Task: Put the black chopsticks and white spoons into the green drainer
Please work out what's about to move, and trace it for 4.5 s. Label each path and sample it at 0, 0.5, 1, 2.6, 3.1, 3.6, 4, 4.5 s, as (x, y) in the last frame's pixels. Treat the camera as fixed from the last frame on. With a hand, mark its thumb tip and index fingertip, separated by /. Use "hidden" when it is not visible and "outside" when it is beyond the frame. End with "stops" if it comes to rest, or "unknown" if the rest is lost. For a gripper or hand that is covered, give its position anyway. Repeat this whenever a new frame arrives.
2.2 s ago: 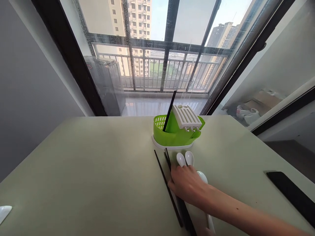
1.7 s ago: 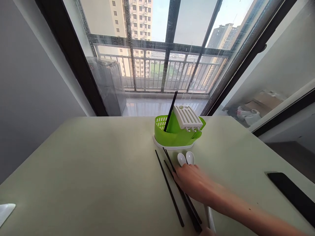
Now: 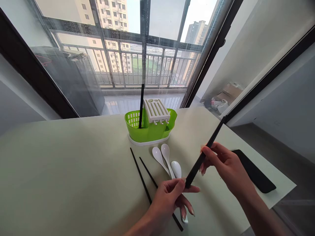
pair of black chopsticks: (205, 153) (204, 154) (199, 155) (182, 181) (175, 148) (148, 119) (131, 101) (136, 109)
left hand: (184, 178)/(194, 187) (187, 181)/(195, 189) (186, 182)/(194, 188) (186, 177)/(191, 188) (190, 145)/(183, 149) unknown
right hand: (202, 148)/(202, 156) (201, 150)/(202, 158) (193, 156)/(187, 163) unknown

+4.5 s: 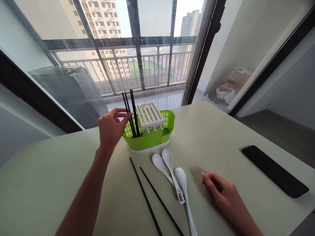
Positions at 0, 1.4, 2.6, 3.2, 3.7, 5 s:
pair of black chopsticks: (152, 197) (152, 197) (145, 202) (139, 199) (140, 199) (121, 190)
left hand: (132, 115)/(128, 112) (142, 168)/(145, 167) (150, 191)/(146, 182) (139, 175)/(129, 174) (137, 180)/(129, 183) (127, 179)/(128, 183)

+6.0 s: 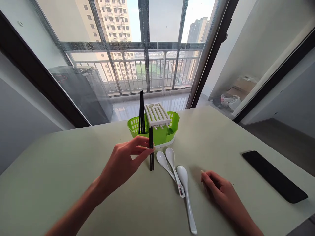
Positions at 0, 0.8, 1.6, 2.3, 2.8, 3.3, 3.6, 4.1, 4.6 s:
pair of black chopsticks: (152, 149) (146, 145) (144, 141) (144, 141) (133, 134) (75, 108) (108, 118) (130, 114) (135, 114)
left hand: (153, 150)/(152, 146) (146, 139)/(141, 139) (146, 136)/(142, 137) (144, 133)/(141, 135) (129, 125)/(125, 129) (82, 109)/(79, 110) (111, 118)/(105, 119) (132, 109)/(125, 110) (141, 111)/(133, 110)
right hand: (201, 175)/(204, 187) (173, 150)/(166, 156) (170, 159)/(158, 162) (172, 159)/(160, 159) (173, 159)/(162, 157) (177, 154)/(170, 154) (175, 156)/(168, 155) (188, 143)/(182, 141) (190, 141)/(184, 140)

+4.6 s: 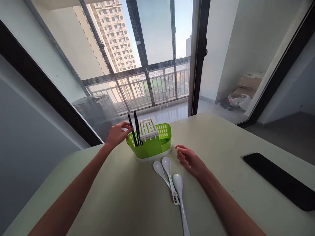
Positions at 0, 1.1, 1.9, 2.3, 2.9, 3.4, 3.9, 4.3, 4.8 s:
white spoon with printed handle: (170, 179) (170, 179) (170, 179) (171, 178) (171, 178) (170, 174) (171, 172) (168, 180) (163, 183)
left hand: (136, 128)/(132, 128) (161, 169)/(160, 161) (158, 165)/(156, 160) (158, 165)/(157, 160) (157, 165)/(157, 162) (156, 165)/(156, 161) (161, 176)/(162, 176) (164, 178)/(171, 207) (163, 172)/(168, 192)
right hand: (179, 150)/(176, 148) (178, 151)/(177, 151) (169, 160)/(168, 152) (169, 160)/(168, 160) (170, 157)/(169, 160) (171, 153)/(171, 157) (174, 152)/(173, 155) (170, 155)/(169, 158) (167, 159)/(167, 163)

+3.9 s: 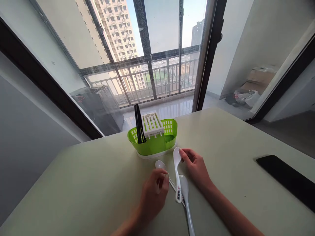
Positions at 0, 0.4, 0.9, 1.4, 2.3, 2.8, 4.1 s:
white spoon with printed handle: (177, 173) (174, 183) (168, 186) (164, 184) (132, 139) (139, 142) (142, 142)
left hand: (165, 177)/(166, 177) (170, 181)/(176, 212) (168, 173)/(173, 194) (164, 175)/(171, 195) (135, 138)/(136, 138) (141, 141)/(142, 140) (145, 147)/(144, 138)
right hand: (181, 151)/(178, 153) (176, 154)/(174, 157) (172, 158)/(172, 162) (180, 151)/(179, 159) (175, 155)/(176, 160) stops

